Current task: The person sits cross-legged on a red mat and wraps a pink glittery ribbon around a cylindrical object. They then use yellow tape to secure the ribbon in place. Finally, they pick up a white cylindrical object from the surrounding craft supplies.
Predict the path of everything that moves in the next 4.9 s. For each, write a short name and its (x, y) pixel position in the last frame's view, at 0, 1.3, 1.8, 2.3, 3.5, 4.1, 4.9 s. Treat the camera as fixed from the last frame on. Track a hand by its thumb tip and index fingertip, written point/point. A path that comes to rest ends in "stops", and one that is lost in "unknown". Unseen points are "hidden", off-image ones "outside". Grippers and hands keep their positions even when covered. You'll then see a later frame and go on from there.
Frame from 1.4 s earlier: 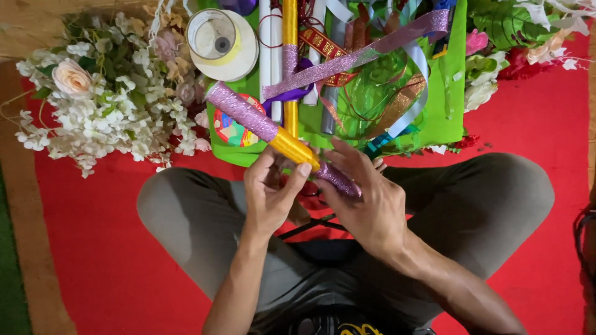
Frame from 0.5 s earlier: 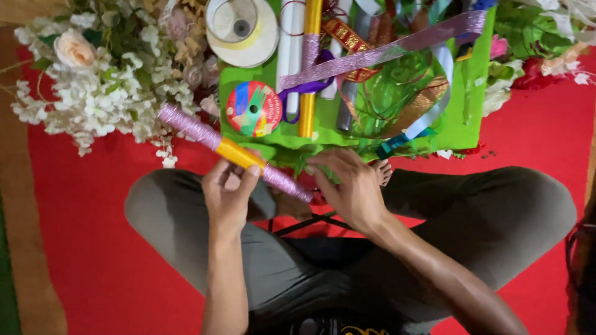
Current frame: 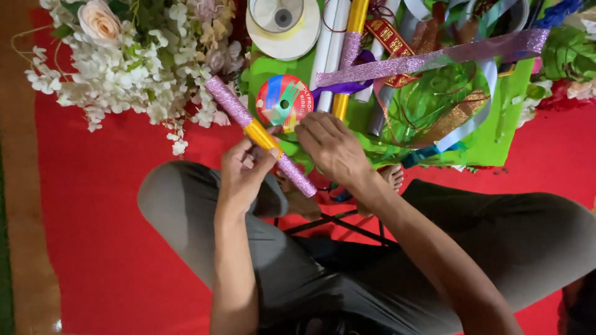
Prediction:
pink glitter tube with gold middle band: (261, 137) (292, 154) (293, 156) (300, 158) (303, 168) stops
small piece of yellow tape: hidden (347, 155) (346, 160) (327, 182) (331, 177) (335, 183) (332, 178)
left hand: (277, 153)/(272, 136) (312, 172)/(311, 158) (311, 175)/(309, 161) (320, 176)/(316, 159) (329, 184)/(320, 163) (326, 181)/(320, 162) (327, 180)/(316, 160)
right hand: (299, 136)/(297, 131) (359, 158)/(350, 151) (348, 164)/(350, 151) (332, 179)/(335, 175) (334, 179)/(338, 170) (341, 183)/(342, 178) (338, 175)/(340, 170)

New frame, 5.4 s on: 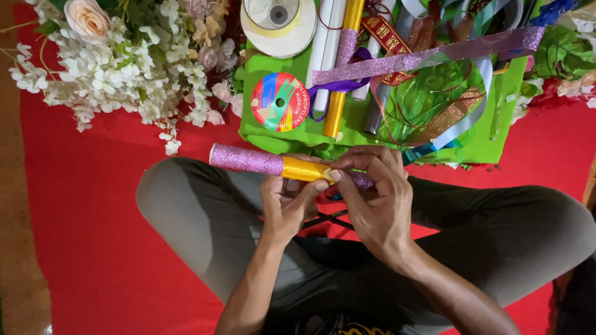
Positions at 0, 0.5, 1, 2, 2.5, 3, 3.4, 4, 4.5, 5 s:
pink glitter tube with gold middle band: (298, 168) (298, 168) (300, 170) (311, 186) (314, 185) (312, 179) (311, 178) (314, 176) (308, 151) (313, 146)
small piece of yellow tape: (329, 174) (328, 173) (333, 179) (342, 191) (344, 196) (342, 193) (341, 191) (339, 187) hidden hidden
left hand: (324, 178)/(314, 159) (326, 179)/(317, 160) (327, 182)/(318, 165) (338, 195)/(329, 177) (340, 199)/(334, 177) (339, 194)/(335, 170) (340, 199)/(336, 175) (337, 196)/(333, 173) (326, 164)/(311, 153) (330, 151)/(323, 147)
right hand: (335, 170)/(336, 165) (332, 173)/(334, 166) (333, 174)/(336, 173) (337, 177)/(337, 162) (340, 185)/(341, 167) (342, 188)/(341, 165) (338, 183)/(342, 162) (340, 174)/(344, 159) (333, 181)/(336, 152) (342, 171)/(340, 157)

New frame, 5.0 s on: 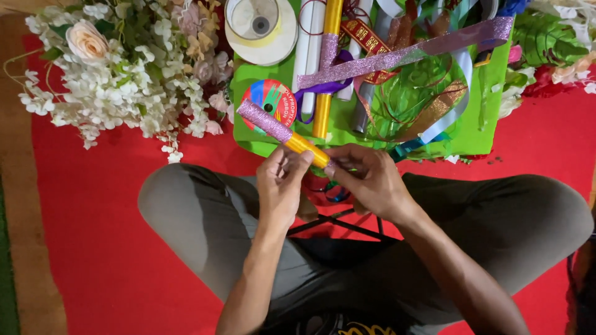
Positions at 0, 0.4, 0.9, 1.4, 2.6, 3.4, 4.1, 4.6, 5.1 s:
pink glitter tube with gold middle band: (300, 146) (307, 146) (316, 137) (279, 99) (297, 99) (316, 72) (345, 68) (346, 64) (341, 61)
pink glitter ribbon: (406, 55) (406, 55) (406, 55) (417, 50) (471, 33) (468, 37) stops
purple satin ribbon: (323, 87) (323, 87) (323, 87) (322, 85) (426, 67) (435, 64) stops
left hand: (315, 150)/(310, 146) (319, 150)/(312, 146) (336, 151)/(327, 144) (290, 114)/(287, 113) (307, 107)/(304, 103) (317, 79)/(313, 71) (345, 76)/(330, 58) (333, 56)/(321, 52) (296, 52)/(288, 47)
right hand: (329, 168)/(327, 155) (328, 171)/(326, 158) (329, 162)/(332, 153) (340, 91)/(332, 72) (472, 60)/(437, 46) (363, 90)/(361, 93) (334, 128)/(341, 120) (333, 119)/(343, 113) (328, 114)/(344, 93)

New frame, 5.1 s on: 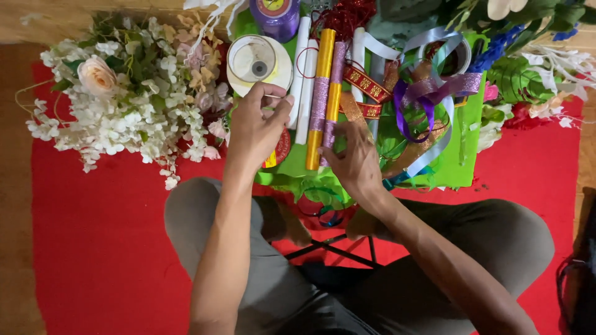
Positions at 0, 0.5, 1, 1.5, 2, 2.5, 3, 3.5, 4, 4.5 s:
white tube: (358, 78) (358, 78) (358, 78) (358, 78) (358, 78) (358, 78) (365, 89) (412, 112) (323, 119) (323, 134)
left hand: (290, 100)/(284, 93) (278, 111)/(280, 101) (245, 147)/(258, 130) (281, 138)/(298, 140) (314, 136)/(307, 131) (288, 137)/(292, 134) (290, 139)/(296, 133) (320, 138)/(326, 141) (327, 133)/(337, 111) (341, 148)/(353, 119)
right hand: (321, 148)/(335, 130) (353, 149)/(349, 138) (437, 153)/(433, 163) (421, 155)/(404, 134) (369, 162)/(362, 160) (361, 144)/(350, 136) (366, 145)/(360, 143) (483, 128)/(483, 124) (398, 174)/(371, 146) (363, 166)/(371, 155)

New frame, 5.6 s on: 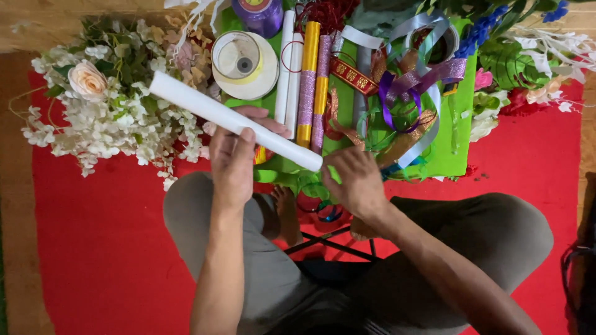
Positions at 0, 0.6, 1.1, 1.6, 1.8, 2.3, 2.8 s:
white tube: (237, 122) (221, 126) (219, 126) (258, 122) (257, 125) (264, 125) (320, 131)
copper glitter ribbon: (396, 149) (396, 149) (396, 149) (373, 145) (378, 142) (417, 114) (358, 158)
left hand: (248, 133)/(265, 116) (230, 137)/(249, 118) (235, 132)/(239, 118) (275, 130)/(280, 130) (279, 133)/(279, 131) (287, 134)/(283, 132) (345, 164)/(338, 135)
right hand: (325, 166)/(327, 166) (316, 173)/(320, 176) (327, 178)/(321, 175) (362, 165)/(376, 151) (378, 153)/(378, 147) (420, 107)/(434, 82) (369, 142)/(358, 130)

